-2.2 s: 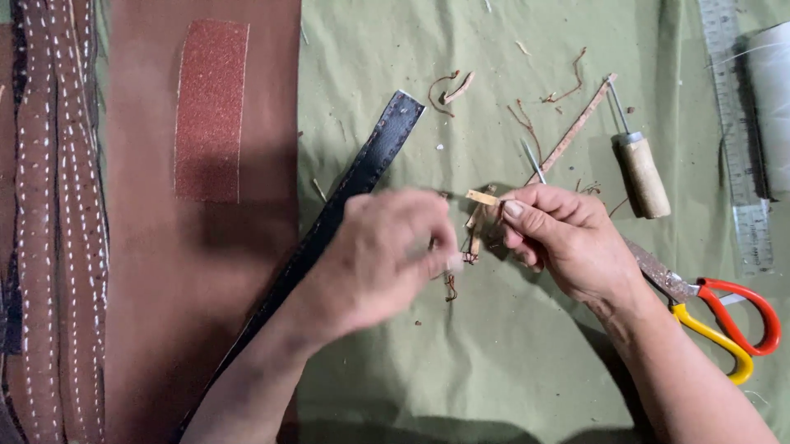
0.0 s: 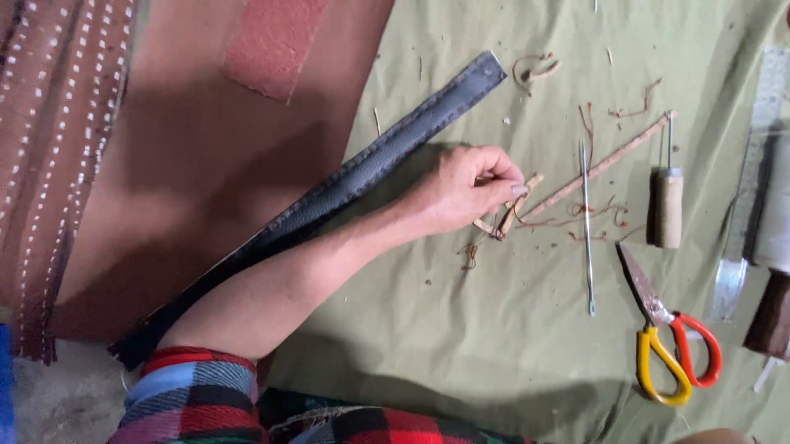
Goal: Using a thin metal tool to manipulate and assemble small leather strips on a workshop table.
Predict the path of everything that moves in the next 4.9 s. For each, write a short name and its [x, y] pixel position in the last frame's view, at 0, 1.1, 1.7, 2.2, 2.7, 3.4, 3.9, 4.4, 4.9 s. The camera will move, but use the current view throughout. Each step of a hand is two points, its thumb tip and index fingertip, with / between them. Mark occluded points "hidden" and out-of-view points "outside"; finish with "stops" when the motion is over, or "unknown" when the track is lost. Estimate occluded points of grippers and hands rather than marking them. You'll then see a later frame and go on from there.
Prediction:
small tan leather strips tied with brown cord: [510, 215] [516, 204] [511, 213] [515, 222] [536, 248] [528, 230] [530, 220] [537, 218] [531, 219]
long thin metal needle tool: [586, 227] [586, 227] [586, 227] [586, 227] [586, 227] [586, 227] [586, 227] [586, 227] [623, 188]
left hand: [512, 190]/[516, 185] [514, 186]/[516, 183] [508, 181]/[512, 175] [517, 194]/[518, 193] [537, 223]/[542, 217] [537, 200]/[551, 167] [528, 204]/[534, 186] [530, 200]/[536, 185] [523, 200]/[529, 181]
right hand: [603, 352]/[614, 356] [498, 239]/[493, 218] [519, 256]/[509, 242] [523, 265]/[515, 249] [559, 235]/[561, 192] [548, 214]/[549, 204] [549, 210]/[550, 199] [627, 263]/[632, 255] [594, 223]/[593, 213]

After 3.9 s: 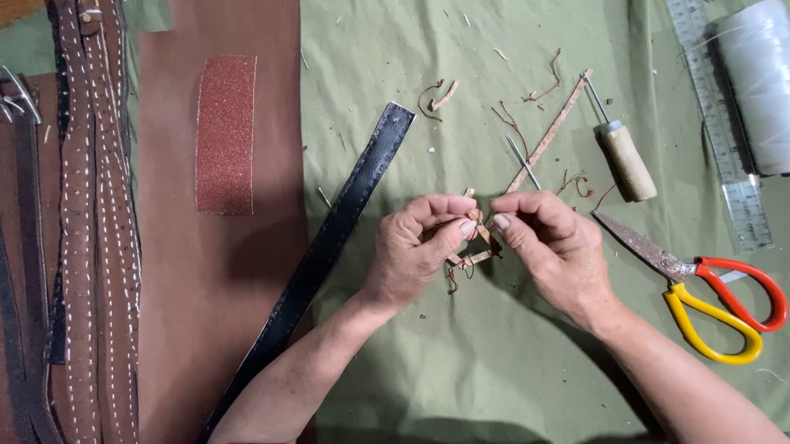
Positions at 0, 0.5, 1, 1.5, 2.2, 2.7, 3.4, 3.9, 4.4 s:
long thin metal needle tool: [528, 171] [528, 171] [548, 177] [580, 161] [488, 230] [483, 221] [492, 226] [495, 227] [515, 231]
left hand: [469, 224]/[471, 205] [469, 221]/[472, 203] [468, 220]/[468, 201] [464, 221]/[471, 202] [466, 219]/[467, 199] [462, 215]/[466, 200] [465, 212]/[465, 183] [461, 212]/[465, 196] [463, 215]/[470, 194]
right hand: [493, 222]/[489, 211] [599, 241]/[602, 230] [558, 210]/[554, 200] [603, 205]/[595, 173] [506, 239]/[489, 215] [504, 237]/[488, 212] [502, 239]/[485, 211] [506, 239]/[491, 215] [491, 246]/[492, 240]

